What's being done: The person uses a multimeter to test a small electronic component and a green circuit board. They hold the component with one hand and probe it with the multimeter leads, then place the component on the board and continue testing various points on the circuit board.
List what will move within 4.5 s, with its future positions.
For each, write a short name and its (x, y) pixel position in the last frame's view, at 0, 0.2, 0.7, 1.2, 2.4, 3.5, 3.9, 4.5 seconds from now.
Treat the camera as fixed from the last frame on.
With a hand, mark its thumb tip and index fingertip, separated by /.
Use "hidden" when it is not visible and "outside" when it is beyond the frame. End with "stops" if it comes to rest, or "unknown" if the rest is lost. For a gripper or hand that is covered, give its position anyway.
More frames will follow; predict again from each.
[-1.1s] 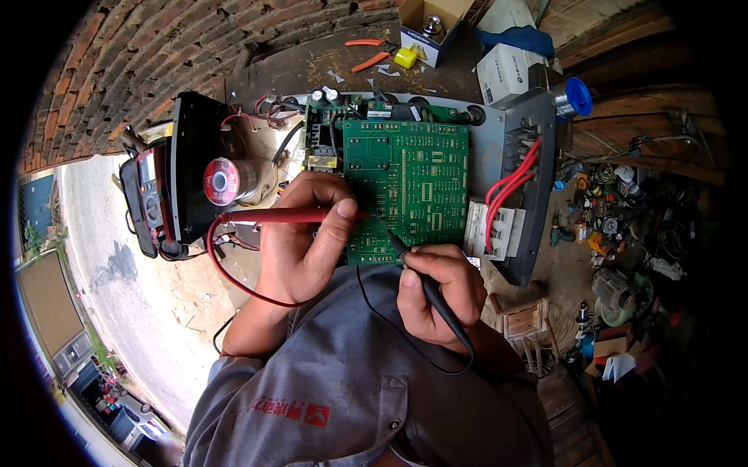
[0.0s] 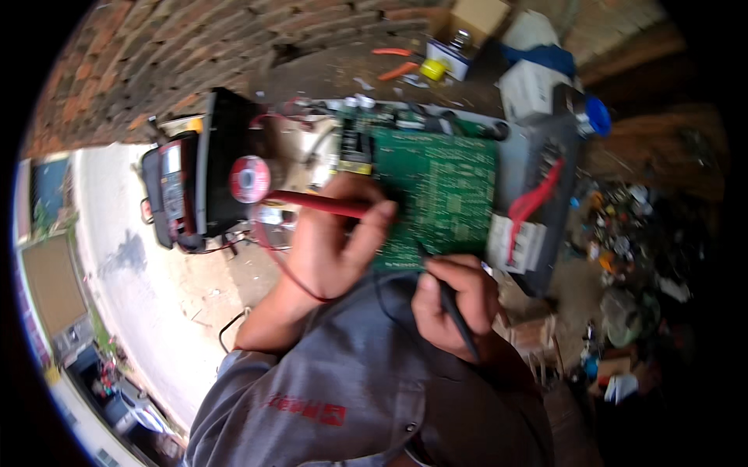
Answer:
green circuit board: (435, 198) (435, 198) (435, 198) (435, 198) (504, 227) (353, 246) (361, 250) (429, 258)
red multimeter probe: (324, 204) (351, 200) (316, 210) (326, 267) (390, 212) (213, 216) (216, 219) (302, 241)
black multimeter probe: (450, 304) (462, 303) (458, 300) hidden (601, 368) (513, 377) (525, 380) (584, 340)
left hand: (386, 208)/(381, 207) (402, 215)/(390, 209) (378, 210)/(376, 209) (364, 267)/(377, 245) (417, 245)/(427, 191) (274, 238)/(285, 172) (287, 241)/(288, 177) (365, 262)/(356, 202)
right hand: (426, 274)/(439, 260) (439, 274)/(448, 261) (434, 274)/(444, 258) (427, 313)/(441, 291) (566, 259)/(582, 280) (458, 333)/(463, 266) (469, 340)/(481, 275) (542, 302)/(544, 239)

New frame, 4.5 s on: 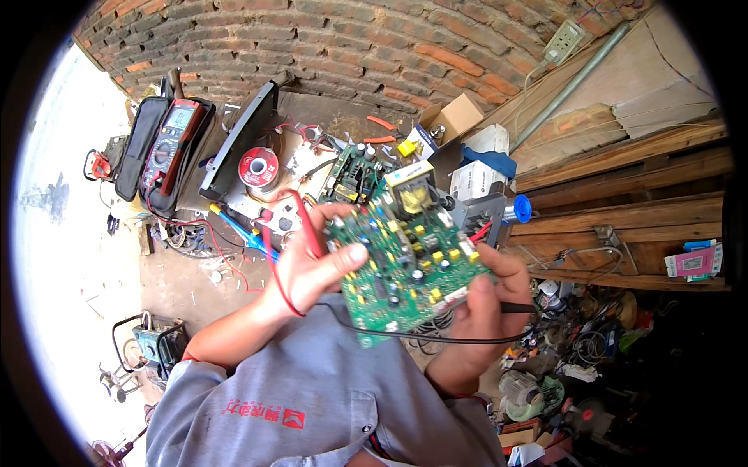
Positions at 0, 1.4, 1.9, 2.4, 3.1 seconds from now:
green circuit board: (400, 262) (410, 220) (407, 233) stops
red multimeter probe: (307, 225) (330, 223) (255, 276) (214, 270) hidden
black multimeter probe: (513, 307) hidden (331, 306) (229, 263) hidden
left hand: (363, 248)/(353, 213) (355, 228)/(374, 226) (262, 279)/(256, 281) (223, 295)/(232, 290) (224, 180)/(226, 174)
right hand: (485, 276)/(483, 249) (363, 275)/(365, 265) (348, 307)/(352, 303) (228, 268)/(228, 277) (333, 383)/(334, 382)

